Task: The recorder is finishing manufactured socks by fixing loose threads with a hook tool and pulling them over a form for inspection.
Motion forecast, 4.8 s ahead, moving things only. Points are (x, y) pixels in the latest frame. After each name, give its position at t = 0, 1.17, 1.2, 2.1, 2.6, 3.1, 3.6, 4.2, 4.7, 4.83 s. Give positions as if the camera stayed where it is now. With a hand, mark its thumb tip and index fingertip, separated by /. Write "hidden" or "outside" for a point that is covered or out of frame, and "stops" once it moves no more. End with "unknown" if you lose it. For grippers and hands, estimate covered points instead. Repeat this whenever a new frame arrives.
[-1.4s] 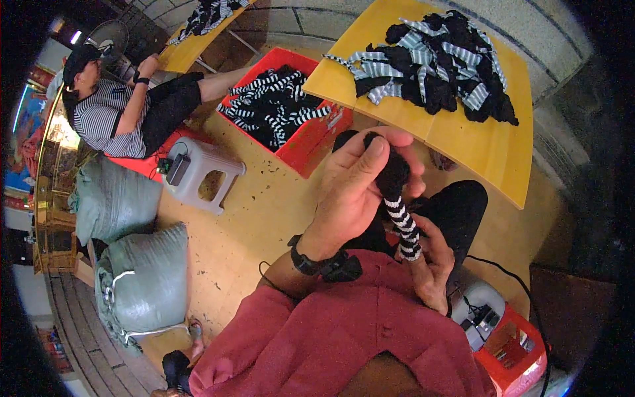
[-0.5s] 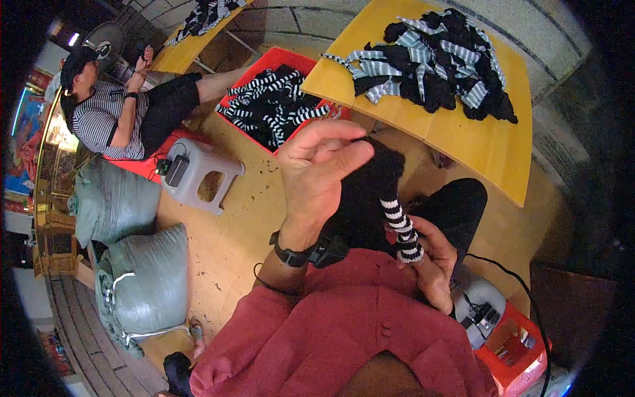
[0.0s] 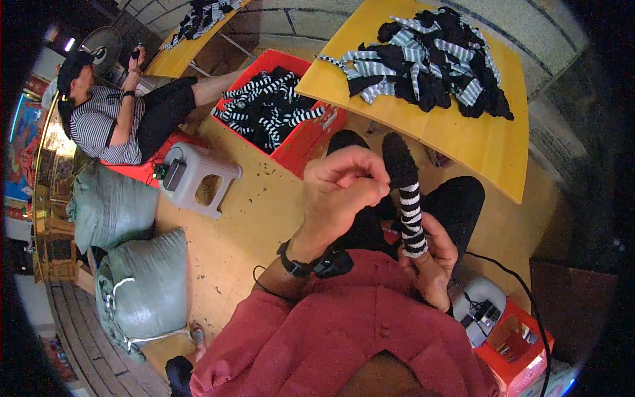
black-and-white striped sock: (409, 191) (401, 172) (403, 171) (413, 178) (412, 179) (393, 182) (399, 186) (410, 209) (410, 191) (397, 198)
left hand: (380, 186)/(380, 174) (427, 210)/(425, 217) (434, 220)/(431, 220) (370, 142)/(376, 129) (379, 175)/(378, 147) (349, 119)/(401, 102) (370, 143)/(414, 124) (422, 192)/(419, 218) (406, 173)/(417, 125) (345, 136)/(358, 99)
right hand: (409, 243)/(413, 215) (416, 247)/(430, 222) (417, 249)/(430, 226) (434, 257)/(433, 241) (435, 255)/(419, 246) (420, 254)/(423, 237) (431, 257)/(420, 235) (439, 259)/(443, 223) (429, 258)/(427, 226) (425, 257)/(426, 227)

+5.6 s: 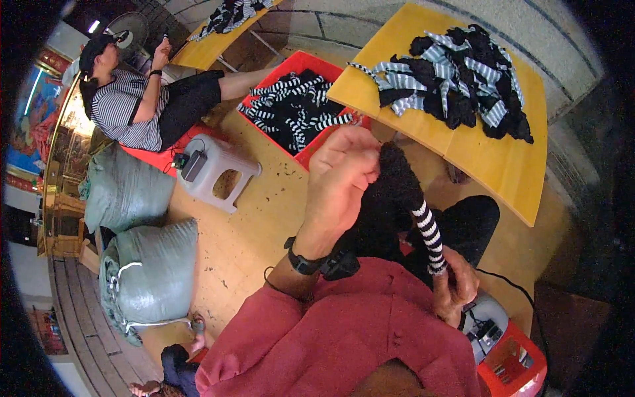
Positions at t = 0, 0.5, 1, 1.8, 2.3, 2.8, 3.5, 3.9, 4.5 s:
black-and-white striped sock: (418, 206) (422, 220) (427, 218) (426, 211) (418, 217) (419, 221) (402, 225) (412, 237) (391, 202)
left hand: (374, 160)/(373, 138) (409, 191)/(398, 166) (409, 207)/(399, 191) (400, 183)/(389, 160) (379, 176)/(379, 157) (394, 204)/(388, 193) (374, 189)/(401, 183) (396, 194)/(426, 210) (338, 147)/(377, 145)
right hand: (440, 266)/(446, 252) (428, 275)/(428, 255) (437, 274)/(432, 257) (434, 270)/(436, 251) (436, 277)/(440, 258) (426, 279)/(425, 259) (419, 274)/(425, 250) (416, 272)/(416, 245) (424, 267)/(429, 247)

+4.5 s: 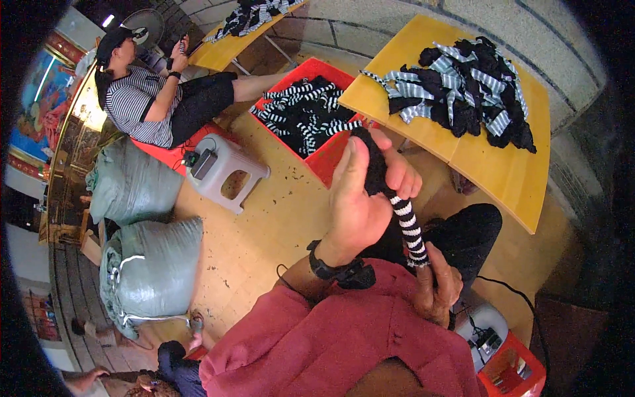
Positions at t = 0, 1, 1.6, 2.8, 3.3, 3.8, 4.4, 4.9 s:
black-and-white striped sock: (396, 198) (407, 209) (415, 223) (428, 203) (416, 195) (432, 202) (435, 203) (422, 213)
left hand: (348, 143)/(384, 142) (370, 153)/(400, 149) (403, 185)/(426, 194) (381, 147)/(378, 131) (397, 153)/(392, 138) (423, 169)/(410, 162) (421, 181)/(404, 173) (412, 183)/(417, 147)
right hand: (426, 265)/(432, 245) (425, 267)/(428, 250) (423, 267)/(422, 249) (440, 266)/(435, 251) (437, 272)/(442, 246) (434, 274)/(442, 251) (439, 274)/(442, 250) (442, 273)/(444, 255)

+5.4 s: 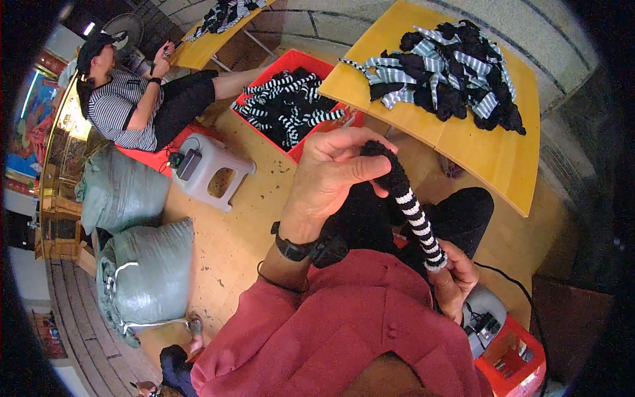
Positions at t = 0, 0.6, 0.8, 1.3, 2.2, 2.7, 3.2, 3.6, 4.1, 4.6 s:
black-and-white striped sock: (406, 200) (421, 218) (417, 210) (402, 203) (414, 204) (401, 206) (405, 210) (395, 201) (408, 197) (412, 183)
left hand: (383, 165)/(389, 144) (412, 199)/(414, 192) (412, 191)/(413, 187) (373, 154)/(383, 141) (402, 173)/(399, 182) (377, 148)/(390, 155) (391, 164)/(399, 172) (365, 138)/(382, 146) (399, 165)/(404, 165) (395, 183)/(405, 176)
right hand: (433, 264)/(440, 242) (436, 270)/(434, 243) (426, 267)/(426, 237) (426, 270)/(436, 249) (422, 266)/(432, 238) (422, 266)/(423, 245) (418, 263)/(424, 243) (419, 262)/(421, 240) (426, 258)/(425, 235) (428, 251)/(428, 232)

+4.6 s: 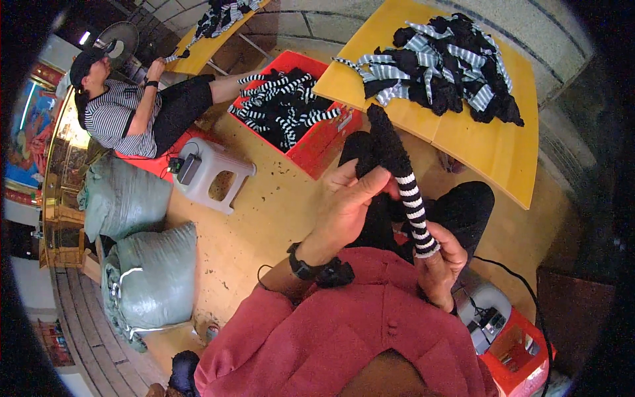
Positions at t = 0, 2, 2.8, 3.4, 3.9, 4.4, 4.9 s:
black-and-white striped sock: (406, 180) (395, 191) (381, 165) (407, 174) (394, 189) (398, 186) (401, 192)
left hand: (387, 180)/(398, 173) (374, 151)/(378, 130) (358, 131)/(363, 116) (378, 155)/(377, 140) (361, 149)/(365, 126) (357, 142)/(362, 131) (367, 154)/(375, 149)

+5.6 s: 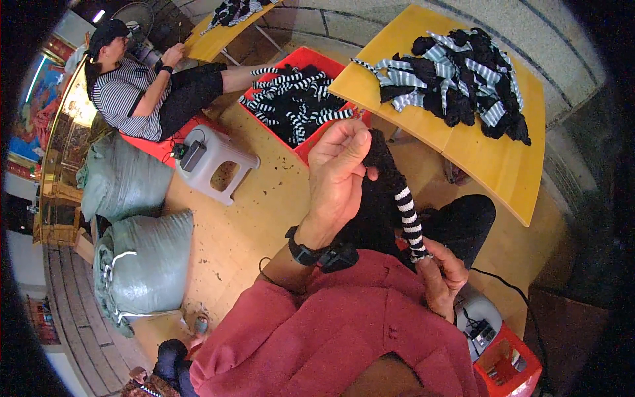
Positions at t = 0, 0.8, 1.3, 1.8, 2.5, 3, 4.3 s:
black-and-white striped sock: (402, 193) (411, 193) (411, 181) (415, 176) (373, 150) (393, 148) (391, 116)
left hand: (361, 131)/(365, 131) (388, 149)/(392, 149) (398, 163)/(399, 155) (410, 172)/(424, 181) (355, 120)/(375, 123) (399, 168)/(409, 168) (408, 203)/(416, 182)
right hand: (422, 262)/(422, 245) (418, 255)/(422, 237) (427, 241)/(423, 225) (423, 233)/(422, 222) (420, 227)/(415, 207) (410, 207)/(401, 200) (404, 221)/(396, 224)

